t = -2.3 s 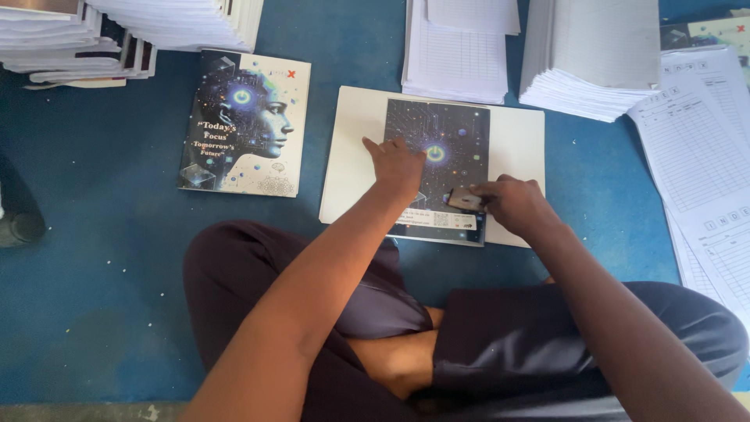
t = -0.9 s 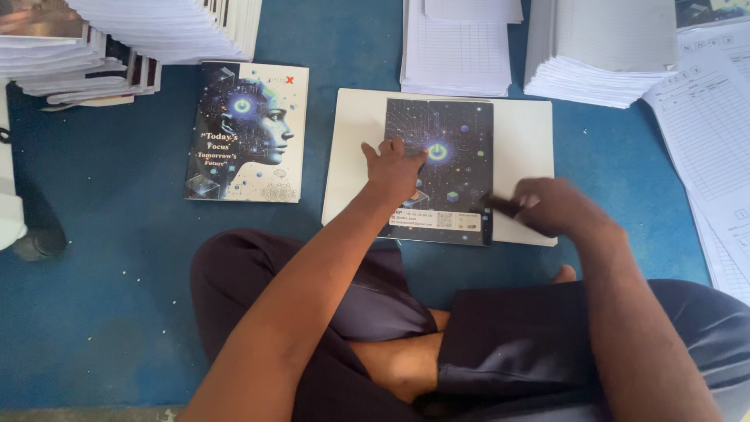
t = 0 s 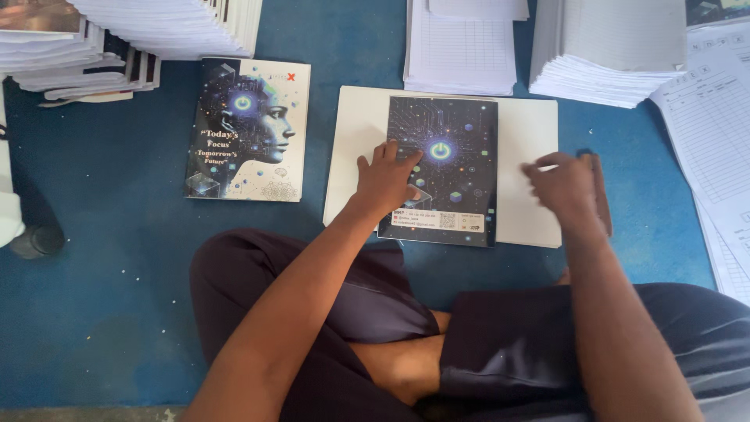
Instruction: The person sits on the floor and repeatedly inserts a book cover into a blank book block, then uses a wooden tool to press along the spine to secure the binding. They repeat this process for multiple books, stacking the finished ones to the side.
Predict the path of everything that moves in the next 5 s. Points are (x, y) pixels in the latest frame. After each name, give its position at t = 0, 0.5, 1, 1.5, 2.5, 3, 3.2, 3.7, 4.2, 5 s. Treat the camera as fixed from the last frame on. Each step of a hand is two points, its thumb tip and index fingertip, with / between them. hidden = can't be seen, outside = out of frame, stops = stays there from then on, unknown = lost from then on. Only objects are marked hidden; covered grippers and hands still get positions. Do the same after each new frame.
printed book cover: (441, 170) (440, 169) (436, 143) (388, 131) (247, 140) (249, 135) (249, 130) (243, 133) stops
printed book cover: (513, 158) (513, 158) (513, 158) (513, 158) (513, 158) (513, 158) (513, 158) (420, 175) (443, 173) (474, 187)
left hand: (415, 199)/(419, 154) (412, 198)/(416, 157) (490, 166)/(440, 132) (391, 130)/(379, 106) (194, 146)/(185, 124) (203, 146)/(177, 127) (199, 142)/(179, 123) (321, 141)/(309, 133) (332, 160)/(313, 151) (362, 173)/(357, 155)
right hand: (523, 168)/(534, 167) (483, 177)/(486, 182) (504, 140)/(474, 147) (504, 138)/(465, 161) (523, 195)/(555, 200) (524, 198)/(554, 200) (524, 197)/(556, 195) (531, 184)/(554, 178) (562, 167)/(563, 165) (593, 151)/(584, 159)

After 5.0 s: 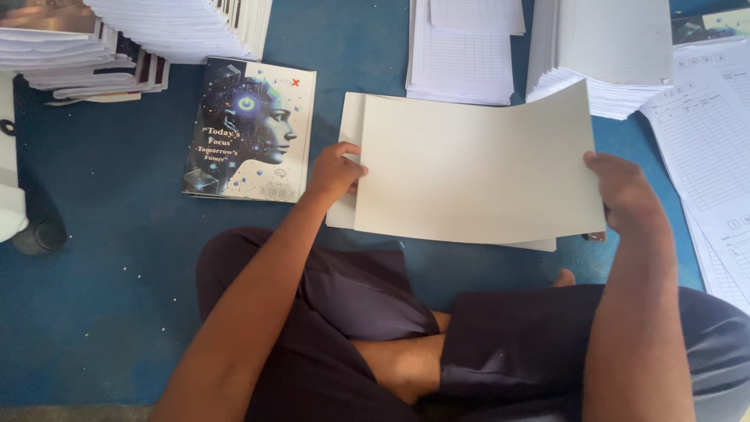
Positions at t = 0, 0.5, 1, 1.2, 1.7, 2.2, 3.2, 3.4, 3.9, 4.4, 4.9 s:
printed book cover: (477, 170) (484, 172) (474, 164) (467, 159) (452, 167) (445, 164) (437, 168) stops
left hand: (365, 171)/(360, 153) (374, 176)/(375, 155) (378, 174)/(378, 152) (379, 171)/(378, 153) (386, 167)/(382, 156) (386, 171)/(381, 156) (388, 173)/(379, 169) (388, 174)/(378, 171) (387, 171)/(379, 172) (385, 170)/(383, 162) (383, 171)/(385, 152)
right hand: (590, 153)/(582, 161) (586, 130)/(559, 147) (483, 172)/(503, 140) (467, 175)/(487, 140) (460, 182)/(455, 153) (450, 186)/(472, 144) (438, 189)/(458, 150) (437, 190)/(457, 151) stops

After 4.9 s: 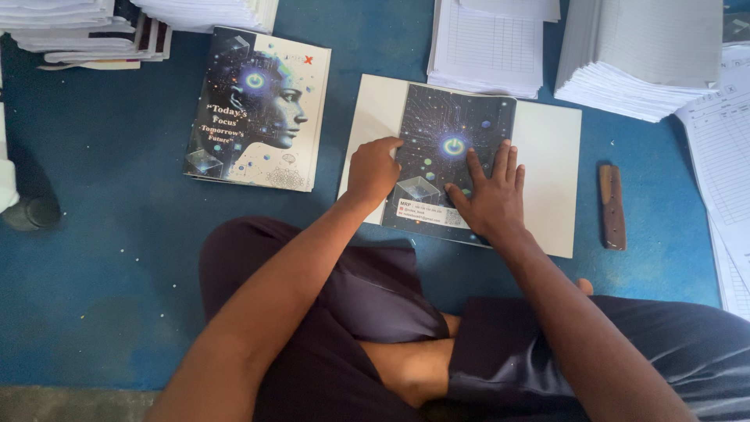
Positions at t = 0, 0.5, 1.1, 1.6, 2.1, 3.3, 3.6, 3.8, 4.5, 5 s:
wooden creasing tool: (612, 206) (612, 206) (612, 206) (609, 200) (568, 169) (512, 161) (515, 143) (517, 124) (508, 133) (493, 192)
left hand: (396, 164)/(400, 144) (393, 164)/(400, 152) (415, 181)/(399, 168) (416, 181)/(402, 160) (417, 182)/(401, 165) (425, 204)/(432, 162) (422, 204)/(436, 153) stops
right hand: (449, 188)/(472, 151) (448, 188)/(471, 151) (503, 172)/(512, 158) (609, 207)/(622, 206) (566, 177)/(578, 157) (520, 175)/(514, 145) (525, 155)/(520, 126) (528, 137)/(525, 110) (517, 146)/(507, 120) (511, 194)/(492, 177)

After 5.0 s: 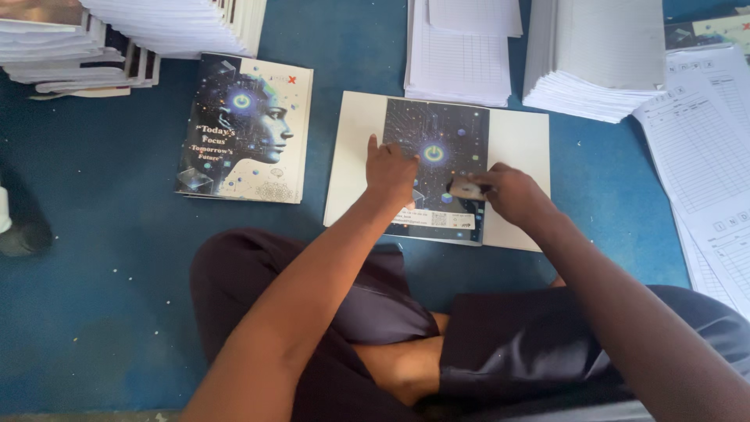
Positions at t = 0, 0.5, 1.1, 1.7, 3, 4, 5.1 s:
wooden creasing tool: (471, 190) (472, 237) (554, 186) (587, 193) (618, 196) stops
printed book cover: (435, 171) (432, 172) (432, 168) (432, 169) (421, 155) (356, 99) (249, 130)
left hand: (407, 208)/(416, 159) (405, 207)/(414, 159) (408, 209)/(416, 155) (408, 209)/(417, 155) (477, 192)/(460, 164) (326, 117)/(324, 58) (190, 151)/(185, 123)
right hand: (490, 194)/(472, 179) (485, 235)/(467, 222) (546, 183)/(552, 166) (585, 173)/(599, 163) (482, 161)/(467, 175) (467, 193)/(463, 197) (467, 193)/(465, 198)

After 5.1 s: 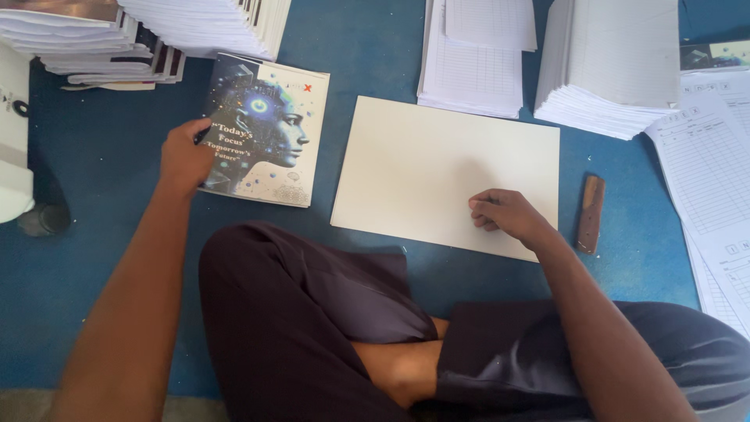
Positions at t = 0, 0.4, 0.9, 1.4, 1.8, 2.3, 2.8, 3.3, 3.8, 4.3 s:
printed book cover: (448, 177) (448, 177) (448, 177) (448, 177) (451, 178) (461, 174) (461, 173) (482, 177) (471, 174) (465, 168)
left hand: (208, 148)/(205, 121) (221, 143)/(203, 121) (254, 125)/(242, 107) (348, 163)/(346, 167) (347, 167)/(345, 169) (351, 159)/(342, 172) (349, 155)/(344, 147) (381, 168)/(376, 156) (380, 174)/(383, 160) (387, 180)/(389, 171)
right hand: (474, 203)/(472, 207) (474, 203)/(473, 208) (480, 202)/(473, 204) (540, 197)/(570, 193) (539, 197)/(560, 208) (560, 183)/(570, 181) (566, 180)/(571, 175) (608, 134)/(564, 150) (517, 184)/(511, 155) (480, 194)/(501, 154)

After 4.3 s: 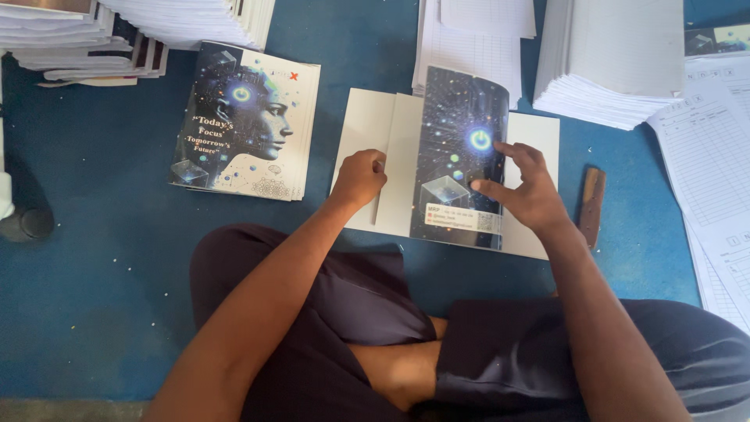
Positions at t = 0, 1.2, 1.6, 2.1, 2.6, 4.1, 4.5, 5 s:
printed book cover: (459, 162) (444, 166) stops
left hand: (380, 174)/(382, 164) (395, 171)/(388, 171) (396, 172)/(389, 162) (395, 172)/(389, 166) (396, 172)/(388, 166) (402, 174)/(405, 173) (418, 202)/(409, 175) (414, 196)/(424, 161)
right hand: (476, 188)/(497, 147) (465, 180)/(479, 145) (463, 181)/(477, 148) (462, 182)/(482, 146) (462, 182)/(482, 147) (458, 186)/(475, 152) (451, 190)/(476, 154) (536, 172)/(551, 161)

